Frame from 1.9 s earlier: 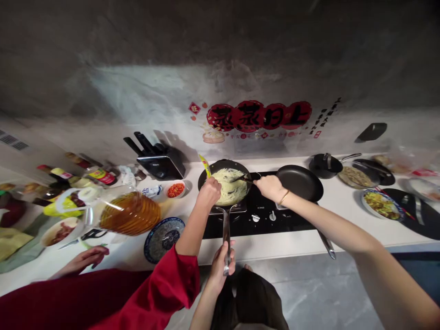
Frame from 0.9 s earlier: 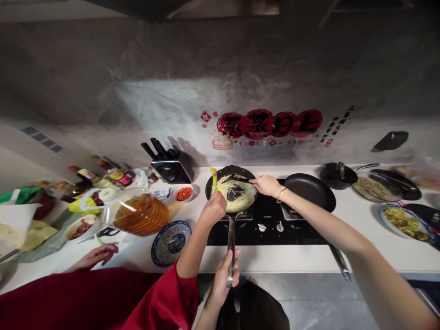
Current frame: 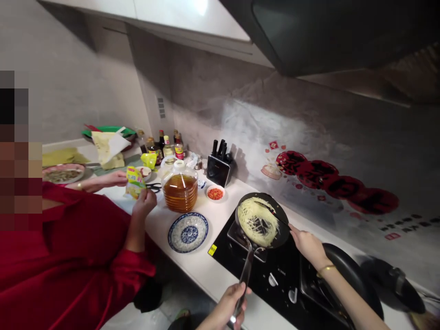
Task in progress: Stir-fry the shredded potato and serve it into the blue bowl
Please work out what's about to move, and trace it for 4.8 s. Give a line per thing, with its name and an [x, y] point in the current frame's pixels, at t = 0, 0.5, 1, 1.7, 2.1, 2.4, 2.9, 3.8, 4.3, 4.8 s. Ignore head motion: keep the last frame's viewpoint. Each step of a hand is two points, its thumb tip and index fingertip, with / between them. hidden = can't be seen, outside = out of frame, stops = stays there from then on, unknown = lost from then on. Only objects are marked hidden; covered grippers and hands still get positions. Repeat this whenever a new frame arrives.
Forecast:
black spatula: [282, 221] [285, 251] [280, 223] [277, 230] [276, 216] [296, 241] [267, 228] [286, 226] [282, 232] [278, 238]
right hand: [293, 233]/[288, 225] [305, 261]/[295, 252] [294, 235]/[289, 229] [293, 244]/[286, 235] [286, 228]/[282, 221] [315, 246]/[307, 241] [281, 241]/[275, 233] [302, 236]/[296, 232] unknown

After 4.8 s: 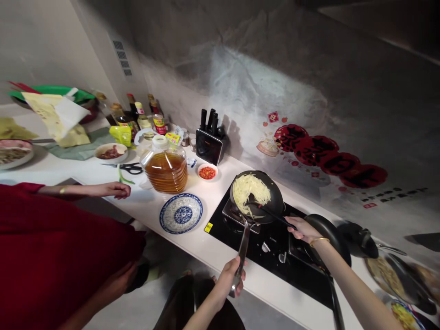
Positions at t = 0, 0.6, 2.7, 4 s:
black spatula: [272, 214] [272, 199] [281, 217] [269, 214]
right hand: [279, 215]/[280, 219] [284, 208]/[284, 210] [299, 227]/[289, 220] [287, 223]/[277, 214]

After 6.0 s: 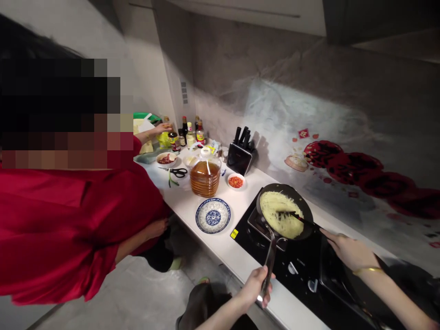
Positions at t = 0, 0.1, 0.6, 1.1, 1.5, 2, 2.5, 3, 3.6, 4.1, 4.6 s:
black spatula: [309, 224] [309, 220] [297, 213] [315, 233] [295, 235] [294, 249] [297, 248] [321, 232] [311, 218] [300, 217] [313, 228]
left hand: [267, 261]/[274, 276] [267, 262]/[274, 277] [270, 264]/[275, 276] [267, 262]/[274, 278] [267, 262]/[274, 278] [215, 216]/[214, 220] [174, 169]/[174, 163] [272, 262]/[276, 276] stops
right hand: [329, 239]/[321, 228] [325, 237]/[318, 227] [314, 230]/[307, 220] [341, 253]/[331, 241] [308, 258]/[305, 248] [305, 271]/[303, 265] [312, 270]/[309, 260] [338, 244]/[329, 240] [325, 232]/[320, 225] [313, 229]/[309, 221] [331, 244]/[325, 237]

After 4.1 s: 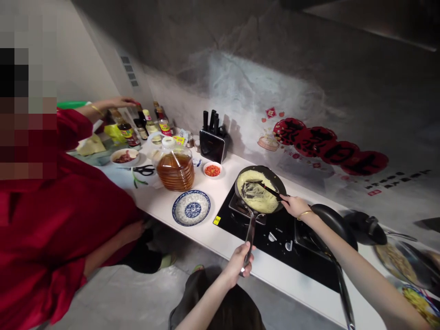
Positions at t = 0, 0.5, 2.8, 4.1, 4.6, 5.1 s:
black spatula: [272, 192] [283, 200] [278, 216] [298, 193] [293, 201] [289, 208]
left hand: [248, 239]/[254, 249] [247, 239]/[253, 249] [142, 155]/[145, 149] [252, 241]/[254, 250] stops
right hand: [283, 201]/[280, 195] [297, 210]/[293, 206] [290, 232]/[288, 227] [312, 194]/[314, 202] unknown

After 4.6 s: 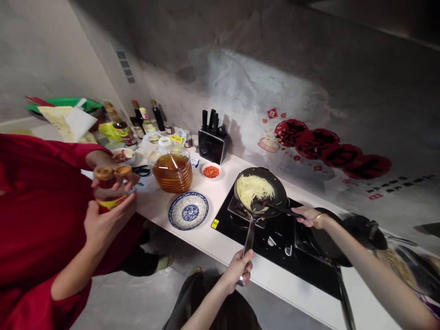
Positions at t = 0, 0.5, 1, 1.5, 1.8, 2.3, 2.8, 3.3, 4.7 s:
black spatula: [295, 204] [290, 211] [293, 207] [273, 209] [292, 213] [276, 217] [275, 221] [278, 218] [297, 227]
sauce bottle with red and yellow label: [111, 194] [111, 194] [111, 194] [111, 194] [111, 194] [111, 194] [111, 194] [230, 218] [205, 200]
left hand: [253, 247]/[254, 255] [252, 248]/[254, 257] [253, 248]/[254, 257] [252, 248]/[254, 257] [252, 248]/[254, 257] [253, 248]/[253, 256] [252, 256]/[248, 263] [254, 206]/[244, 202] [244, 197]/[238, 196]

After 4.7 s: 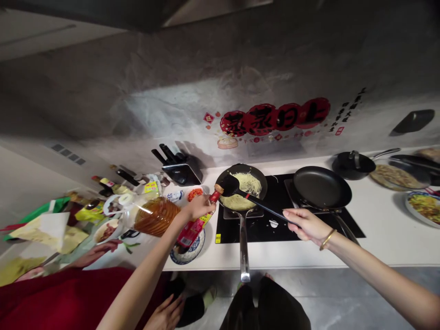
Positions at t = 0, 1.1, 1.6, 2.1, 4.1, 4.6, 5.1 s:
black spatula: [263, 206] [264, 209] [264, 208] [263, 207] [262, 186] [250, 182] [250, 181]
sauce bottle with red and yellow label: [196, 225] [196, 222] [197, 221] [196, 221] [139, 247] stops
left hand: [215, 206]/[211, 208] [217, 206]/[213, 208] [218, 206]/[213, 207] [216, 204]/[212, 206] [171, 265]/[172, 261] [241, 256]/[254, 261] [241, 257]/[255, 262]
right hand: [283, 213]/[289, 220] [282, 215]/[291, 223] [282, 214]/[290, 222] [283, 213]/[290, 221] [277, 189]/[273, 186] [264, 184]/[259, 181] [260, 188]/[257, 182]

